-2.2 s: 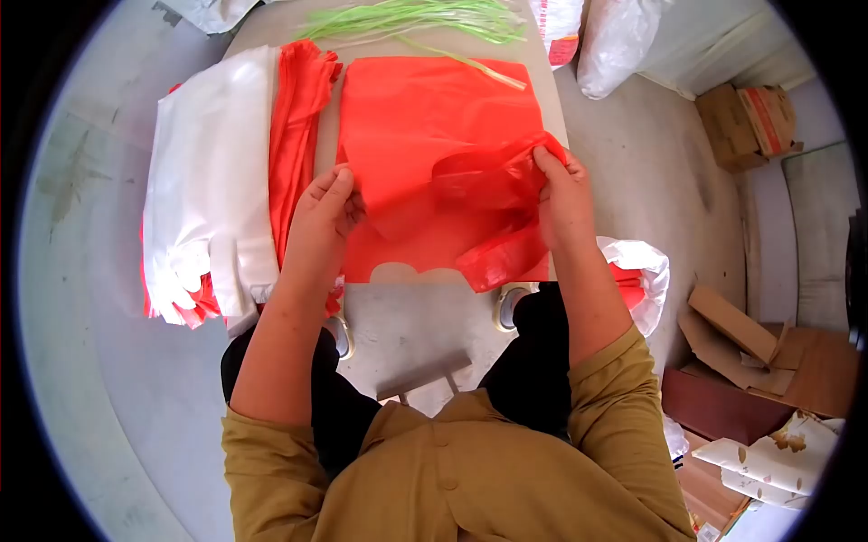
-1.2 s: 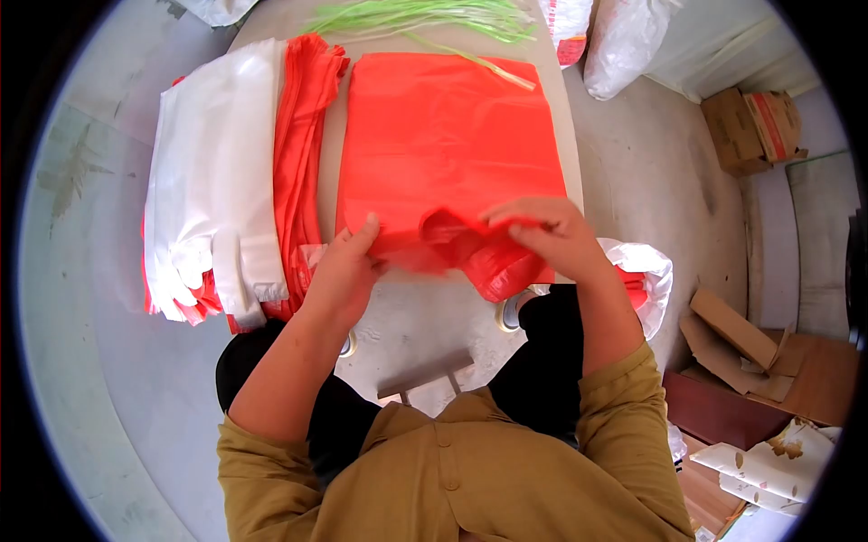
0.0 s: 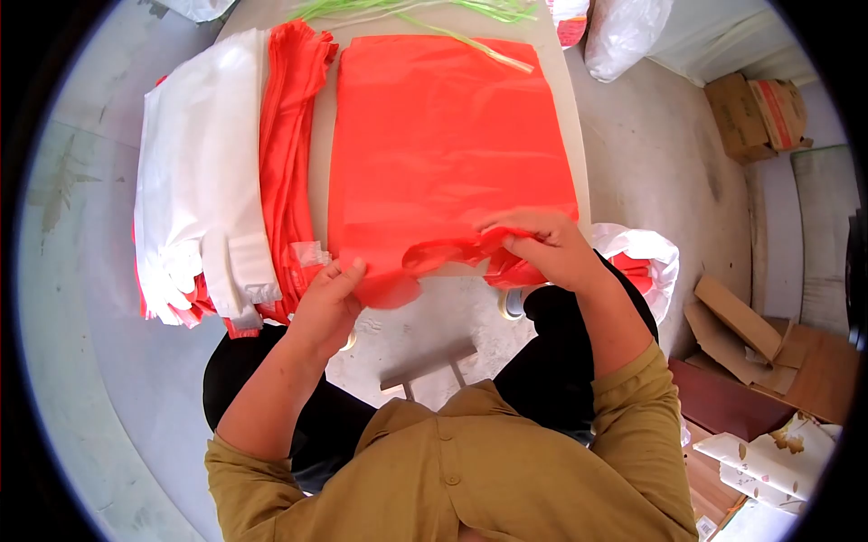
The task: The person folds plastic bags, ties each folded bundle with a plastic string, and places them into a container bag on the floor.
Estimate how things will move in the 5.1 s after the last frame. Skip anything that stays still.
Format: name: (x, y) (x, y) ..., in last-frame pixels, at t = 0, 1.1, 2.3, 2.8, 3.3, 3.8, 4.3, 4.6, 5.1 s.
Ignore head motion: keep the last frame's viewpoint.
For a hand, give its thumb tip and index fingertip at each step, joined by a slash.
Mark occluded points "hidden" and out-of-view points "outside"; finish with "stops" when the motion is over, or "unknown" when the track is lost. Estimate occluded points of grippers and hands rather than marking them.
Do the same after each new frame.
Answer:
red plastic bags, one thin bundle: (452, 157) (461, 148) (460, 153) (460, 146) (449, 144) (449, 145) (445, 143) (448, 150) (455, 184)
left hand: (355, 257)/(375, 249) (345, 174)/(354, 153) (343, 165)/(356, 146) (321, 162)/(337, 139) (318, 172)/(365, 166) (378, 218)/(381, 199) (362, 189)/(361, 159) (382, 235)/(338, 170) (391, 342)/(375, 267)
right hand: (509, 245)/(485, 237) (530, 180)/(528, 200) (511, 221)/(501, 207) (534, 146)/(529, 138) (543, 130)/(539, 122) (550, 149)/(548, 138) (553, 138)/(546, 135) (540, 187)/(535, 183) (492, 321)/(486, 311)

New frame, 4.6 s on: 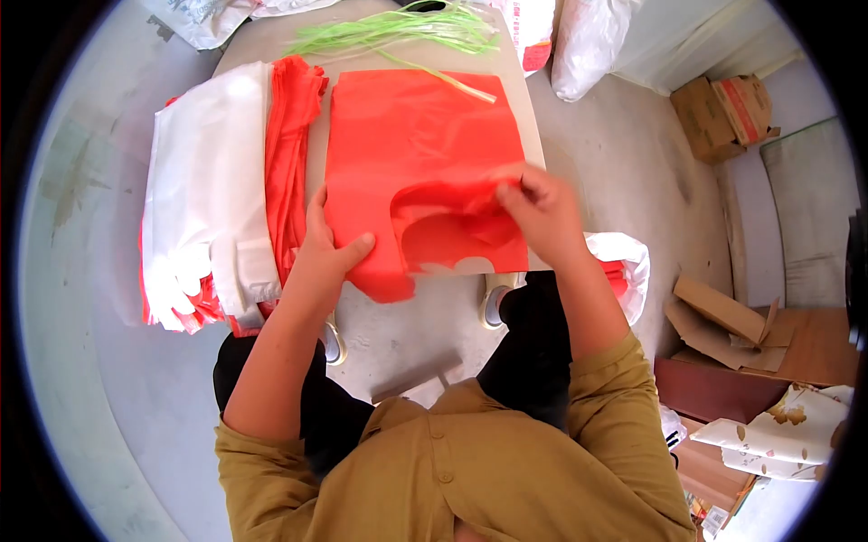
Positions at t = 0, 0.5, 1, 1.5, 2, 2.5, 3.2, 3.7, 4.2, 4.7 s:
red plastic bags, one thin bundle: (422, 163) (430, 195) (435, 191) (438, 178) (432, 177) (446, 176) (454, 175) (451, 190) (443, 192) (437, 183)
left hand: (371, 230)/(334, 183) (380, 335)/(364, 270) (378, 330)/(392, 312) (421, 275)/(421, 215) (433, 309)/(444, 253) (454, 268)/(460, 246) (441, 228)/(437, 232) (434, 296)/(476, 270) (437, 302)/(473, 282) (441, 301)/(464, 286)
right hand: (497, 187)/(493, 185) (469, 312)/(463, 303) (473, 313)/(473, 311) (475, 314)/(468, 309) (472, 305)/(464, 299) (568, 223)/(565, 203) (548, 237)/(561, 203) (541, 293)/(553, 244) (561, 306)/(556, 288) (485, 239)/(471, 228)

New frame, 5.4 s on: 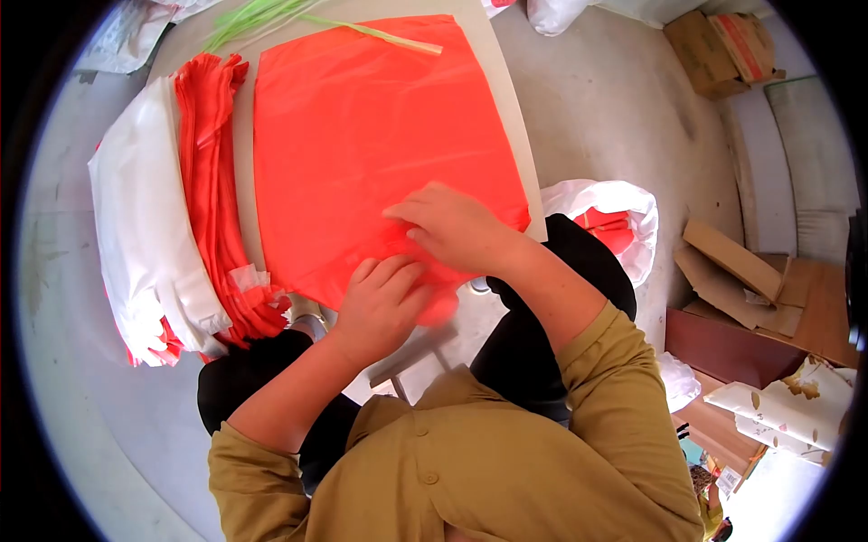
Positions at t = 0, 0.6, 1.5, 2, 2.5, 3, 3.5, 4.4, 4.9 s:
red plastic bags, one thin bundle: (384, 152) (378, 153) (383, 145) (373, 143) (373, 135) (371, 134) (375, 134) (365, 128) (374, 129)
left hand: (411, 302)/(424, 287) (405, 284)/(413, 265) (383, 295)/(394, 254) (334, 284)/(338, 245) (332, 253)/(321, 247) (326, 222)/(310, 201) (322, 237)/(312, 216) (309, 228)/(295, 206) (292, 236)/(286, 219)
right hand: (414, 231)/(394, 216) (443, 256)/(430, 236) (449, 268)/(426, 253) (456, 248)/(428, 235) (449, 209)/(438, 198) (484, 185)/(480, 149) (398, 201)/(380, 157) (433, 159)/(435, 127) (490, 175)/(493, 150)

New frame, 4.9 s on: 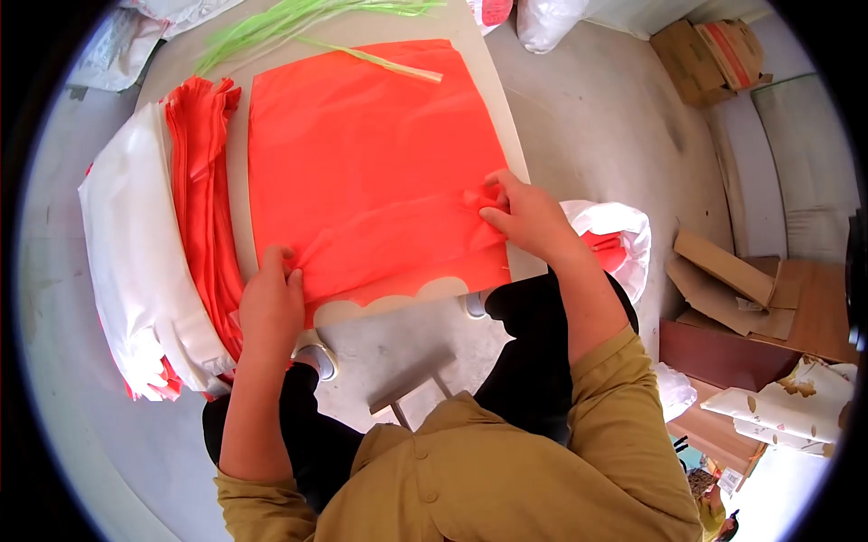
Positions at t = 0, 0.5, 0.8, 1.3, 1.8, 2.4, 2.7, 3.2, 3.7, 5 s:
red plastic bags, one thin bundle: (374, 165) (374, 161) (372, 158) (373, 157) (371, 150) (379, 194) (376, 183) (378, 178) (375, 176) (369, 174)
left hand: (294, 276)/(286, 258) (308, 297)/(315, 260) (304, 293)/(313, 254) (301, 285)/(315, 247) (290, 278)/(308, 243) (289, 287)/(280, 263) (276, 257)/(265, 234) (281, 249)/(279, 225) (280, 245)/(266, 211) (311, 264)/(323, 222)
right hand: (491, 210)/(494, 184) (511, 238)/(481, 210) (512, 232)/(479, 203) (503, 229)/(476, 205) (508, 217)/(485, 196) (517, 207)/(515, 190) (509, 184)/(507, 164) (505, 176)/(491, 168) (500, 186)/(486, 165) (481, 208)/(455, 186)

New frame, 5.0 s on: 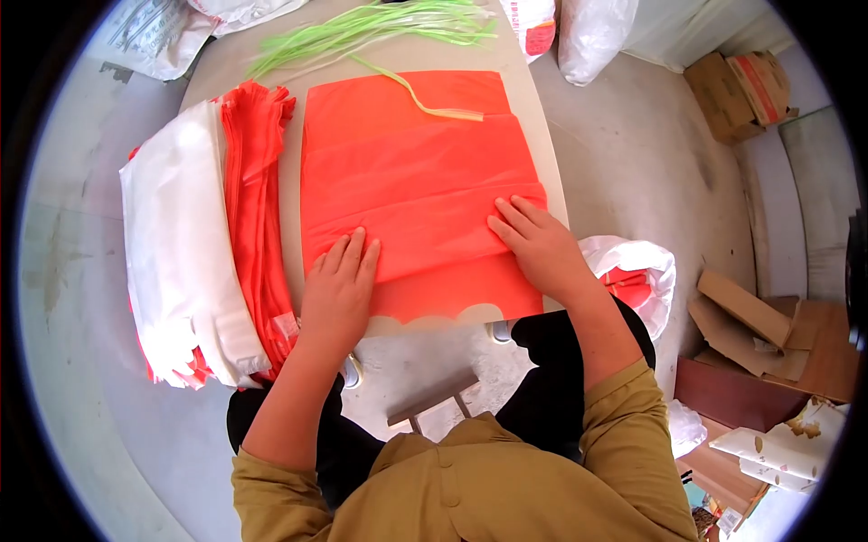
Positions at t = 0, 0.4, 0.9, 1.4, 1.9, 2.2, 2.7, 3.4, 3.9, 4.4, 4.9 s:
red plastic bags, one thin bundle: (420, 201) (431, 230) (441, 230) (439, 223) (439, 224) (440, 222) (443, 221) (463, 217) (436, 231) stops
left hand: (358, 279)/(373, 241) (346, 301)/(360, 274) (322, 249)/(313, 217) (330, 245)/(325, 213) (335, 242)/(322, 210) (364, 268)/(341, 211) (379, 263)/(395, 217) (383, 268)/(394, 239) (404, 287)/(396, 247) (405, 294)/(399, 239) (426, 274)/(435, 235)
right hand: (521, 242)/(499, 219) (551, 258)/(540, 247) (547, 209)/(557, 174) (548, 210)/(542, 189) (544, 213)/(538, 195) (516, 241)/(510, 210) (500, 245)/(476, 216) (517, 204)/(515, 163) (461, 225)/(473, 182) (451, 231)/(449, 213) (435, 231)/(444, 185)

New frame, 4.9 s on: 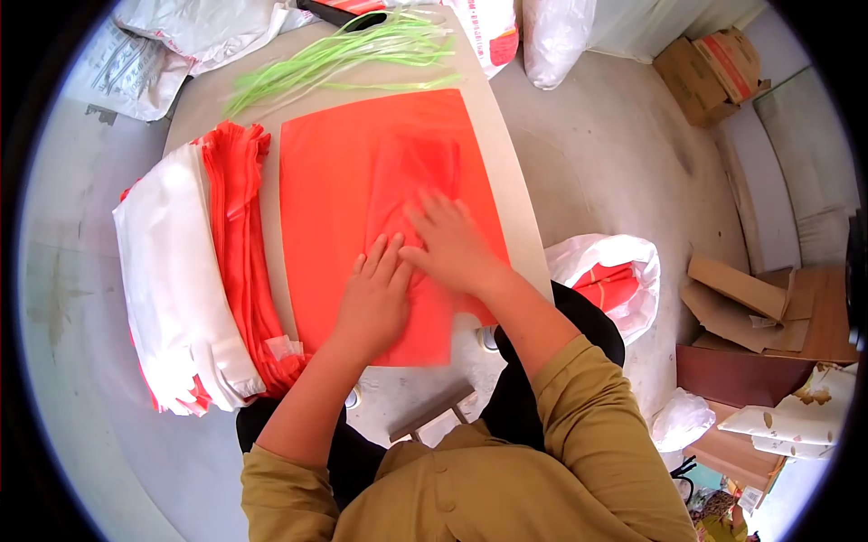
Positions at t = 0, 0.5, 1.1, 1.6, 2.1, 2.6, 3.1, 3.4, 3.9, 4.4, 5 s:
red plastic bags, one thin bundle: (411, 247) (413, 243) (411, 245) (403, 248) (347, 288) (356, 263) (375, 258) (409, 263) stops
yellow-green plastic string: (393, 85) (393, 85) (393, 85) (393, 85) (393, 85) (366, 87) (288, 225) (306, 236) (460, 238) (394, 259) (398, 247)
left hand: (402, 290)/(408, 252) (418, 305)/(427, 267) (384, 268)/(363, 232) (394, 263)/(384, 243) (333, 309)/(323, 274) (352, 304)/(340, 263) (368, 292)/(354, 249) (393, 282)/(383, 246) (340, 264)/(328, 262) (403, 271)/(393, 259) (384, 246)/(376, 252)
right hand: (407, 249)/(412, 204) (410, 222)/(420, 184) (412, 236)/(414, 200) (404, 246)/(401, 210) (412, 243)/(408, 206) (420, 108)/(418, 94) (383, 274)/(369, 249) (422, 267)/(410, 248) (507, 218)/(504, 231) (401, 267)/(387, 256) (411, 249)/(404, 236)

